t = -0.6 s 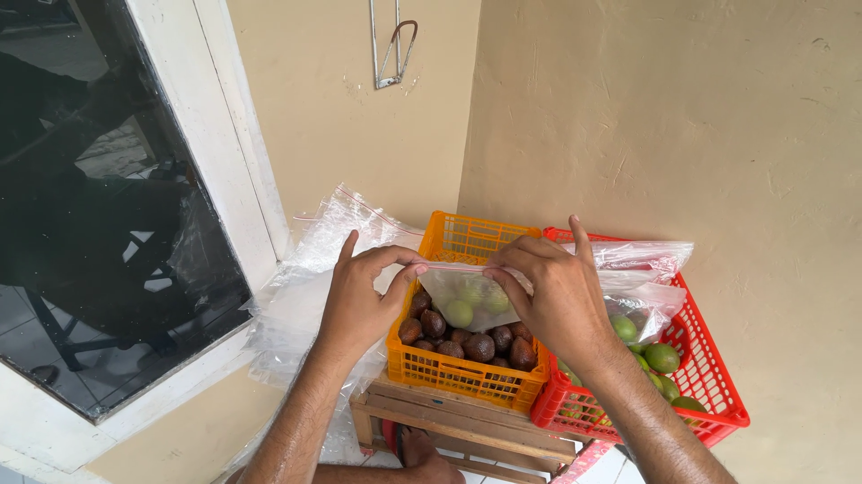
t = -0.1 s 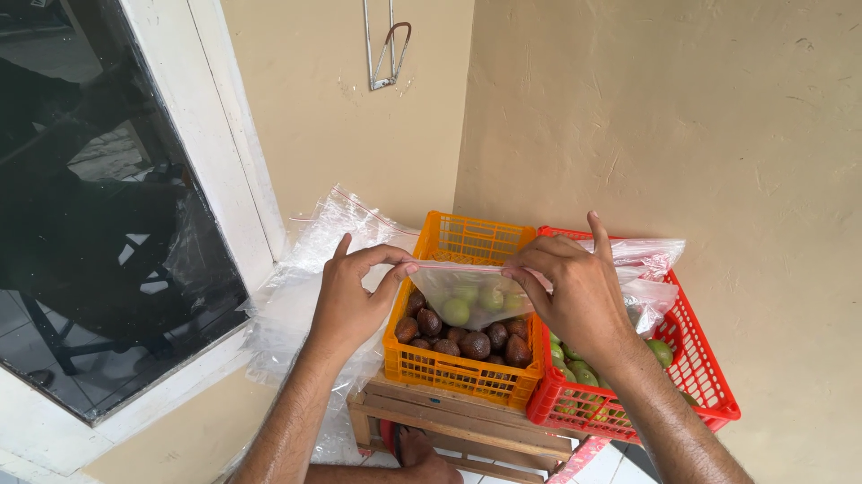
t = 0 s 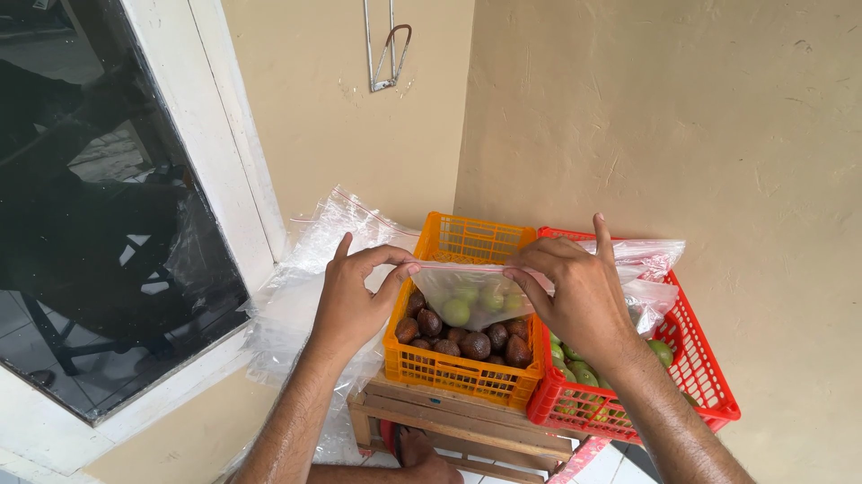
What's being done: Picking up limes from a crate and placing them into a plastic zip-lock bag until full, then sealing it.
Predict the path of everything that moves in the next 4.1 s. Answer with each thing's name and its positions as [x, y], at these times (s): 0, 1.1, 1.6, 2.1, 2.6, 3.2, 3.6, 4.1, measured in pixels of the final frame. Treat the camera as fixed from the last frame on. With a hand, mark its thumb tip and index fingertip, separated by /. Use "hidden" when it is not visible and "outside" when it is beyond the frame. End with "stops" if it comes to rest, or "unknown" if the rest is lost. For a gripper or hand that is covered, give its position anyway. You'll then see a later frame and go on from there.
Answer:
clear zip-lock bag of limes: [469, 293] [484, 290] [499, 287] [501, 288] [492, 296] [496, 301] stops
left hand: [412, 266]/[418, 265] [401, 258]/[403, 264] [396, 254]/[395, 260] [397, 257]/[392, 247] [399, 274]/[406, 272] [428, 313]/[423, 289] [413, 283]/[420, 289] [432, 322]/[429, 301]
right hand: [511, 272]/[511, 267] [586, 269]/[581, 271] [616, 264]/[617, 266] [619, 263]/[629, 245] [600, 273]/[598, 271] [575, 304]/[578, 275] [587, 287]/[586, 273] [575, 308]/[573, 288]

